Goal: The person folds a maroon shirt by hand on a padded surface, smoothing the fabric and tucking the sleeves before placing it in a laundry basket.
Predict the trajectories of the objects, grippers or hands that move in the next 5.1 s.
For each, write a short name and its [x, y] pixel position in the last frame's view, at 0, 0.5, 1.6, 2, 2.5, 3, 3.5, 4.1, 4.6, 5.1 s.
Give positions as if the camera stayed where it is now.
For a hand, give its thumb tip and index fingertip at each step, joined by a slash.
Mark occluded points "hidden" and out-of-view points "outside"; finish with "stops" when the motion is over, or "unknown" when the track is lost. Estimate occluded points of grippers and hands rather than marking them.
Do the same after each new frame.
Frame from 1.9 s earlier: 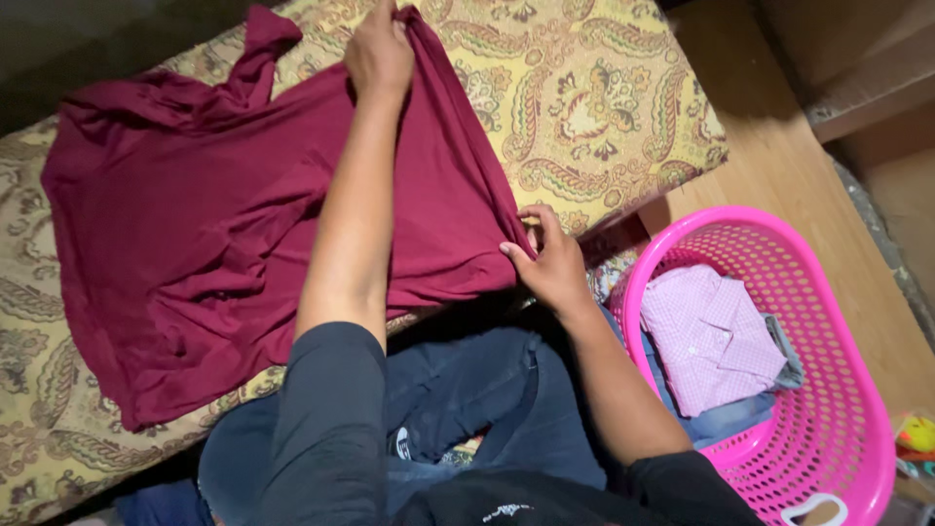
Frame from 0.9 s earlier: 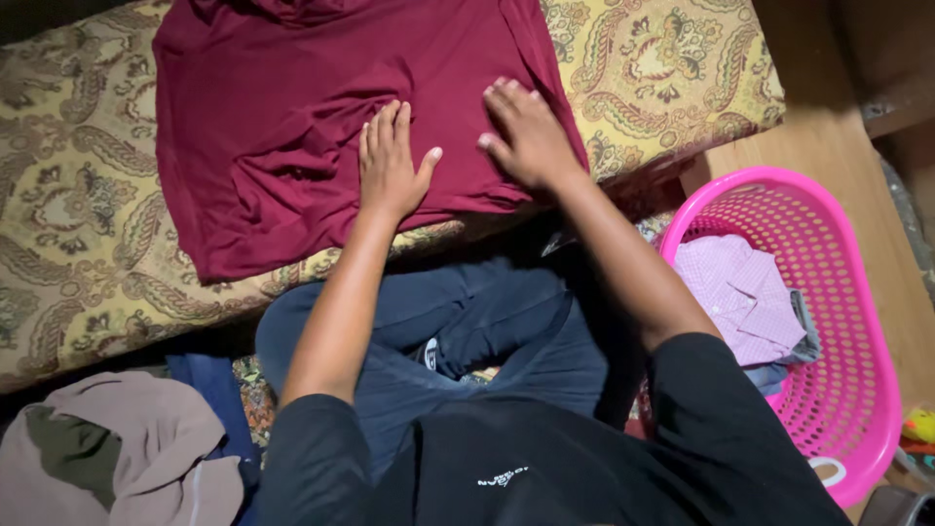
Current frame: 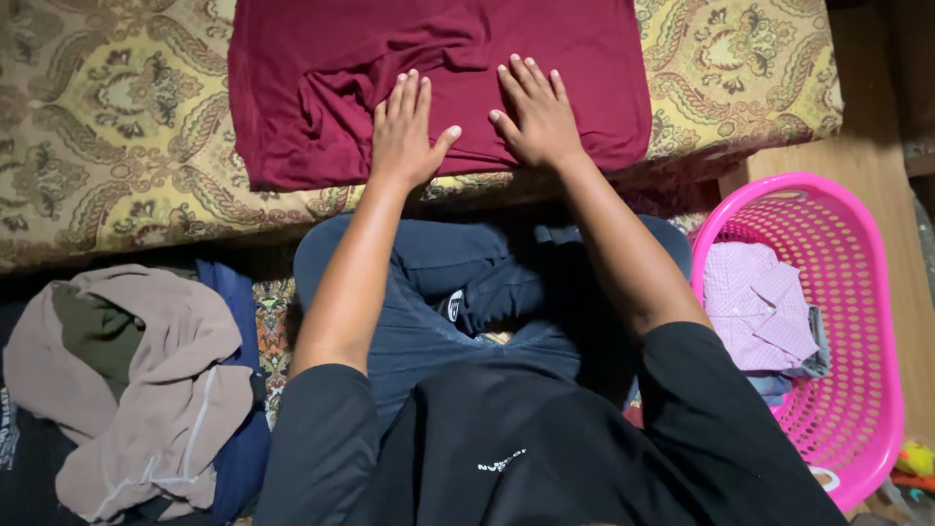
maroon long-sleeved shirt: [446, 51] [438, 47] [428, 53] [421, 57] [411, 62] [429, 64] [431, 62] [431, 43] [429, 46] [435, 59]
left hand: [457, 128]/[421, 77] [444, 132]/[425, 95] [352, 91]/[320, 68] [328, 91]/[317, 87] [303, 91]/[289, 74] [395, 131]/[376, 87] [388, 125]/[376, 119] [382, 126]/[373, 121] stops
right hand: [494, 114]/[505, 66] [493, 113]/[503, 66] [497, 117]/[508, 74] [447, 56]/[463, 32] [410, 97]/[422, 83] [458, 133]/[466, 112] [537, 115]/[544, 101] [584, 119]/[589, 109] [579, 131]/[576, 103] [601, 140]/[605, 109]

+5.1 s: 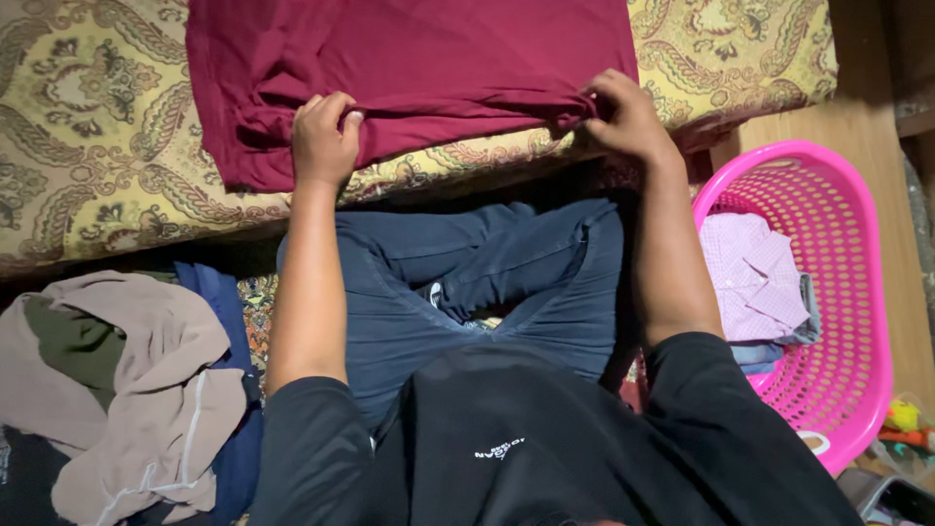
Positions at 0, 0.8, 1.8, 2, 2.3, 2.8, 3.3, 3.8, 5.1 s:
maroon long-sleeved shirt: [409, 44] [414, 37] [417, 38] [412, 38] [410, 41] [412, 40] [413, 39] [414, 38] [352, 40]
left hand: [358, 113]/[350, 109] [362, 111]/[354, 107] [361, 111]/[354, 102] [359, 109]/[350, 99] [360, 110]/[352, 102] [361, 109]/[354, 103] [364, 105]/[351, 100] [355, 76]/[333, 74] [264, 106]/[236, 85]
right hand: [586, 119]/[589, 86] [588, 91]/[606, 90] [578, 116]/[599, 85] [579, 118]/[592, 96] [590, 116]/[594, 97] [596, 101]/[596, 93] [609, 47]/[616, 40] [612, 27]/[626, 16] unknown

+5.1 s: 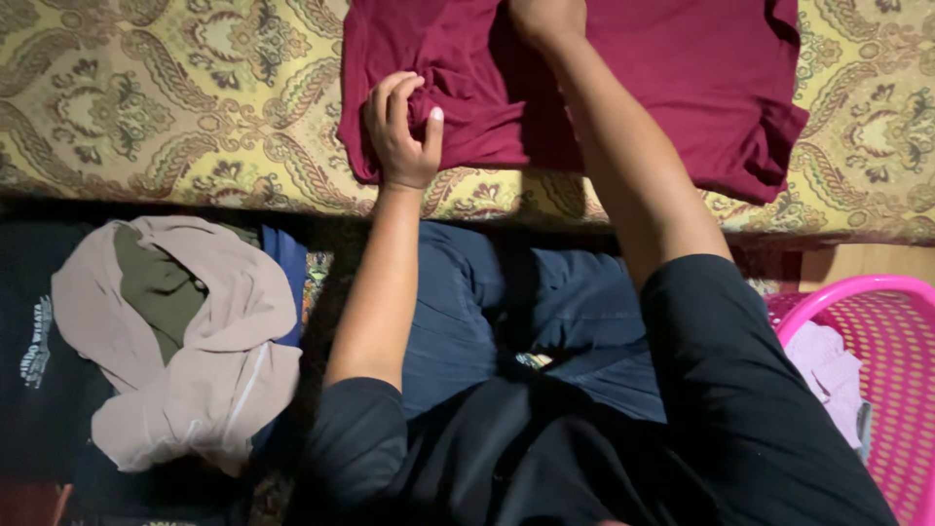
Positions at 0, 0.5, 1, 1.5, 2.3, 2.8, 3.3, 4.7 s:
maroon long-sleeved shirt: [548, 70] [568, 77] [554, 79] [578, 85] [588, 88] [590, 83] [594, 87] [587, 85]
left hand: [438, 108]/[420, 82] [416, 94]/[391, 69] [406, 80]/[401, 91] [400, 73]/[395, 81] [520, 104]/[521, 87] [544, 126]/[541, 90] [571, 129]/[569, 86] [493, 126]/[463, 77]

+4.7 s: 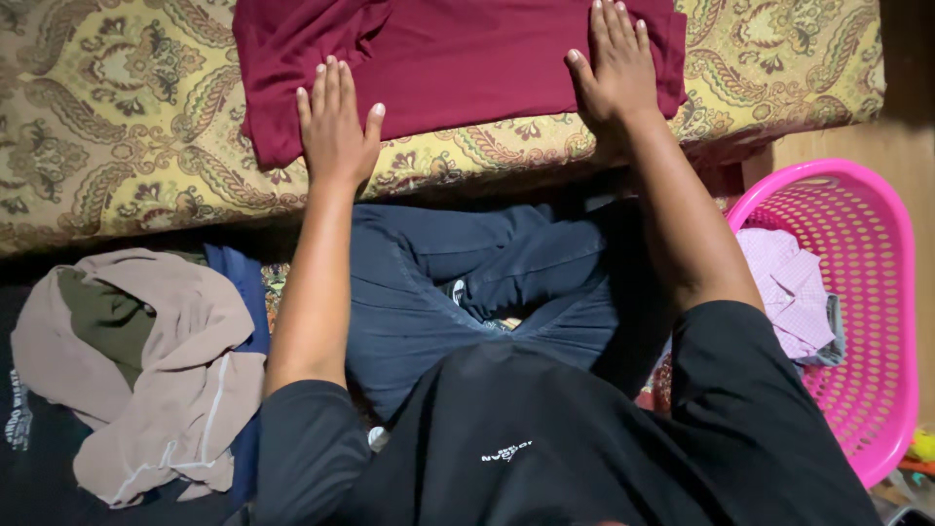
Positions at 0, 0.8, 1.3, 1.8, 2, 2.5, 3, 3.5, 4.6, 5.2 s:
maroon long-sleeved shirt: [460, 44] [456, 48] [441, 30] [448, 25] [445, 35] [442, 37] [448, 38] [475, 35] [445, 43] [446, 53]
left hand: [379, 104]/[339, 61] [384, 71]/[342, 32] [384, 77]/[342, 30] [386, 77]/[347, 33] [378, 88]/[377, 96] [304, 98]/[275, 56] [333, 10]/[311, 8] outside [339, 123]/[311, 113] [313, 74]/[313, 81]
right hand: [572, 52]/[602, 1] outside unknown

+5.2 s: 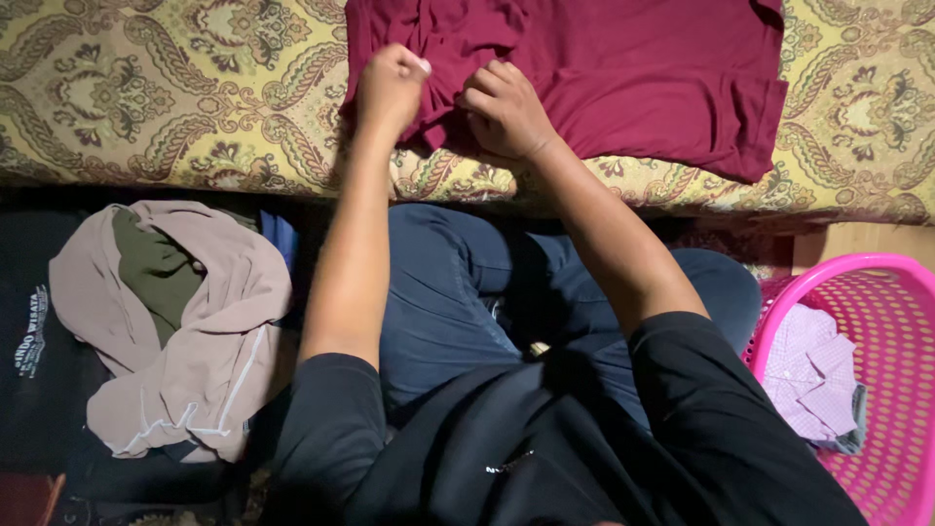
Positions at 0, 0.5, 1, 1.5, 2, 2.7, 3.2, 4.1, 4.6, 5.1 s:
maroon long-sleeved shirt: [562, 70] [571, 68] [574, 71] [579, 70] [575, 67] [574, 64] [567, 58] [603, 56] [608, 54] [620, 52]
left hand: [424, 64]/[422, 71] [407, 105]/[395, 85] [424, 90]/[422, 69] [416, 70]/[422, 56] [414, 10]/[406, 32] [445, 68]/[430, 10] [438, 54]/[412, 5] [577, 115]/[571, 59] [647, 122]/[643, 64] [644, 120]/[660, 71]
right hand: [474, 116]/[467, 105] [469, 138]/[449, 125] [469, 80]/[471, 72] [475, 50]/[472, 66] [480, 37]/[492, 28] [457, 66]/[470, 9] [545, 48]/outside [736, 87]/[779, 63] [830, 100]/[845, 97] [667, 113]/[686, 66]

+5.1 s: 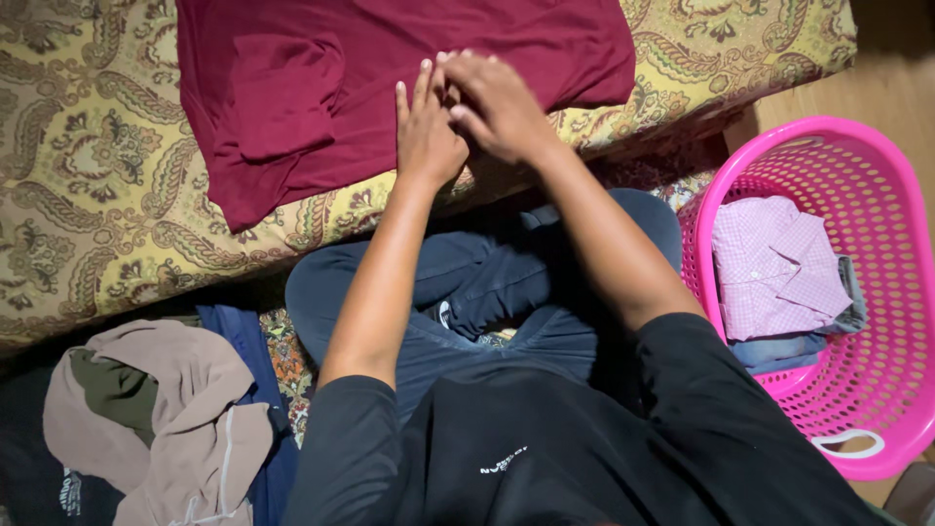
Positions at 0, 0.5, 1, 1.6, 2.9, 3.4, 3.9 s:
maroon long-sleeved shirt: [397, 66] [399, 75] [377, 74] [348, 89] [315, 83] [351, 64] [358, 73]
left hand: [461, 112]/[454, 62] [426, 120]/[398, 70] [415, 132]/[377, 87] [276, 122]/[236, 82] [206, 54]/[151, 13] [213, 54]/[192, 34] [210, 41]/[189, 24]
right hand: [463, 103]/[460, 54] [498, 73]/[521, 16] [464, 103]/[458, 56] [425, 132]/[415, 96] unknown

